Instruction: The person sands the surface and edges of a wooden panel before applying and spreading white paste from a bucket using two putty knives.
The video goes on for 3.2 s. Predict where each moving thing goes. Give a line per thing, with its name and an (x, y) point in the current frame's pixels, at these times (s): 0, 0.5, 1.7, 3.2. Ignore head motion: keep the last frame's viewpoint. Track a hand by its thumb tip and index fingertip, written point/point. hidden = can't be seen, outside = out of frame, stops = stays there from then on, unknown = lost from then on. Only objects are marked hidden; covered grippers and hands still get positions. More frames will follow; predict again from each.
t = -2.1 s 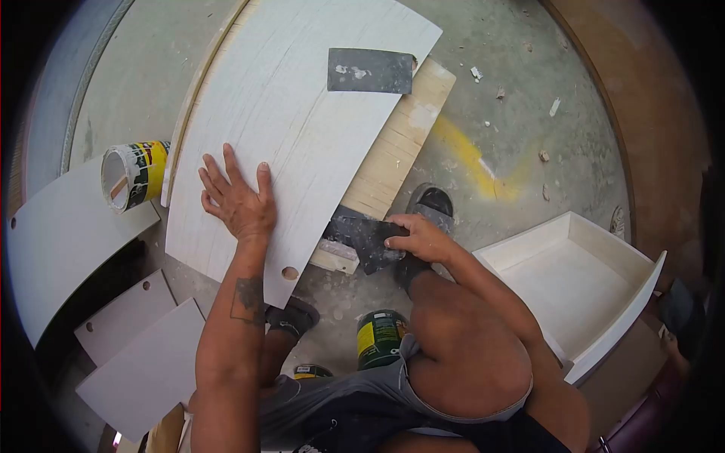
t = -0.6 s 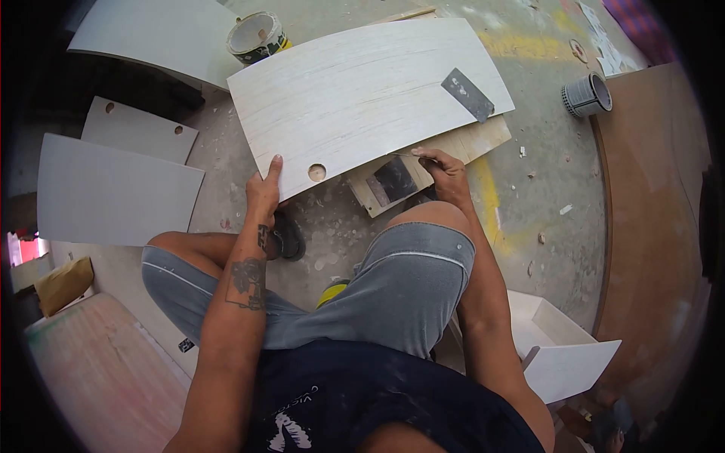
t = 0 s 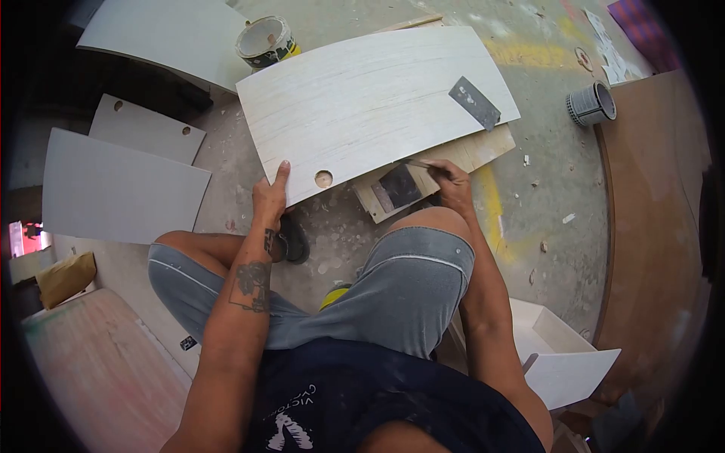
wide dark putty knife: (431, 168) (438, 166) (487, 185) (660, 176)
left hand: (287, 160)/(285, 179) (289, 161)/(287, 177) (273, 166)/(270, 175) unknown
right hand: (433, 170)/(426, 163) (440, 170)/(437, 161) (508, 194)/(500, 188) (666, 210)/(681, 181)

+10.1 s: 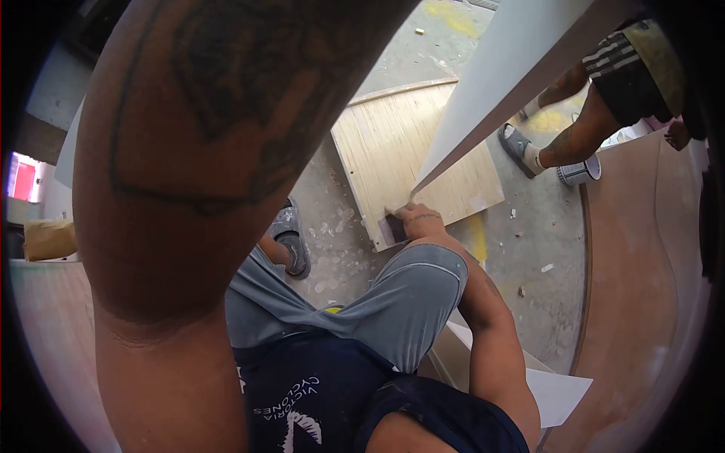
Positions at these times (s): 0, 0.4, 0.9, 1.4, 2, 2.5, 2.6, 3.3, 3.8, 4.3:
white wooden panel with two round holes: hidden hidden (391, 22) (412, 68) (415, 150) (401, 137) (404, 136) (430, 142) stops
gray sandpaper sheet: hidden (458, 260) (458, 260) (458, 260) (458, 260) (458, 260) (458, 260) (458, 260) (457, 261) (538, 199)
wide dark putty knife: hidden hidden (421, 202) (458, 179) (483, 170) (463, 156) (467, 159) (493, 248) (488, 223) (488, 223)

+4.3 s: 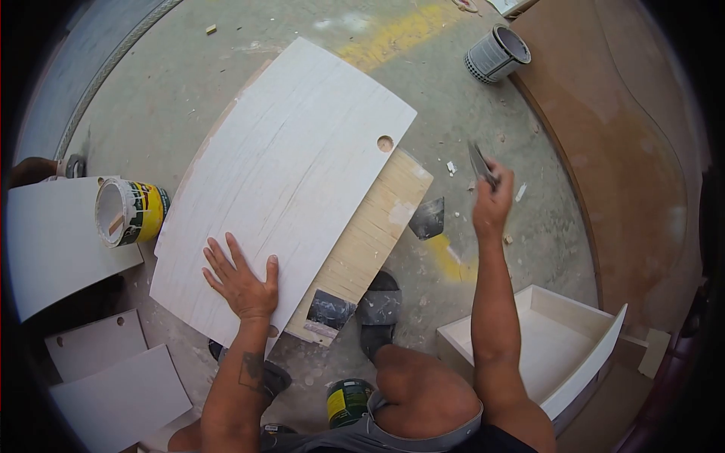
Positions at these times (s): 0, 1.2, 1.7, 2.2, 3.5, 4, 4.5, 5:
white wooden panel with two round holes: (283, 193) (263, 184) (259, 183) (254, 181) (250, 185) (256, 181) (266, 173) (268, 177)
gray sandpaper sheet: (483, 165) (317, 79) (268, 74) (237, 138) (304, 52) (281, 125) (318, 157) (401, 101)
left hand: (270, 259)/(226, 235) (240, 253)/(213, 226) unknown
right hand: (479, 179)/(487, 165) (280, 104)/(316, 69) (231, 109)/(258, 65) (207, 179)/(218, 123) (268, 76)/(298, 42) (274, 142)/(278, 105) (323, 168)/(319, 136) (370, 125)/(387, 102)

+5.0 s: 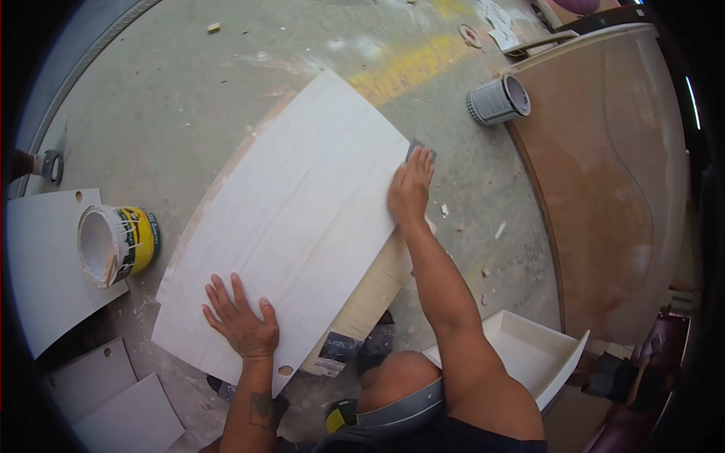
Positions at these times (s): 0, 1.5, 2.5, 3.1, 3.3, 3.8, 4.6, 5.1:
white wooden panel with two round holes: (289, 226) (272, 265) (270, 275) (270, 275) (268, 275) (276, 270) (248, 290) (238, 294)
gray sandpaper sheet: (420, 155) (319, 257) (334, 226) (277, 340) (285, 293) (237, 372) (154, 333) (166, 347)
left hand: (258, 303)/(229, 276) (254, 329)/(226, 286) (232, 330)/(205, 296) (218, 320)/(206, 293) (214, 320)/(203, 293) (210, 321)/(205, 295) (152, 352)/(170, 328) (151, 355)/(167, 331)
right hand: (390, 178)/(409, 156) (283, 290)/(311, 252) (305, 258)/(333, 221) (289, 375)/(275, 344) (270, 333)/(277, 299) (261, 400)/(236, 379) (182, 372)/(158, 341) (193, 382)/(170, 352)

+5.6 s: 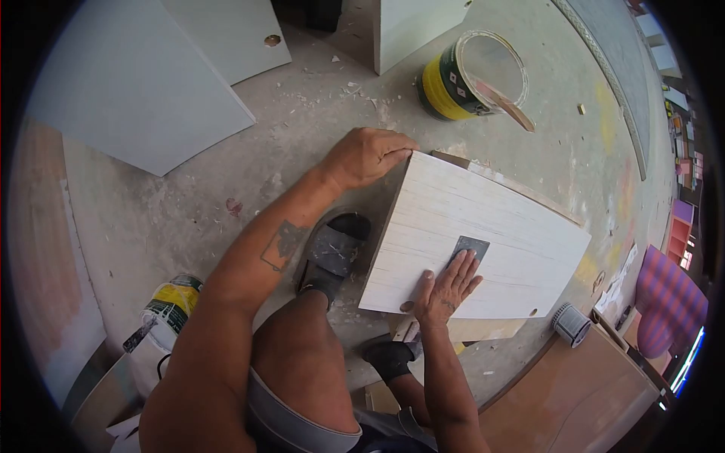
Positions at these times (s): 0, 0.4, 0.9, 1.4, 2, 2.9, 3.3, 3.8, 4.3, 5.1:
white wooden panel with two round holes: (476, 243) (478, 244) (478, 242) (476, 241) (474, 244) (489, 255) (498, 255) (493, 258) (489, 251) (487, 251)
gray sandpaper sheet: (470, 253) (470, 252) (471, 252) (469, 253) (470, 253) (467, 244) (419, 209) (519, 203) (568, 270) (565, 278)
left hand: (408, 151)/(412, 146) (411, 153)/(411, 150) (406, 151)/(409, 148) (409, 149)/(411, 145) (406, 143)/(402, 147) (364, 138)/(389, 157) (386, 148)/(420, 170) (405, 169)/(411, 176) (475, 252)/(501, 223) (453, 240)/(476, 209)

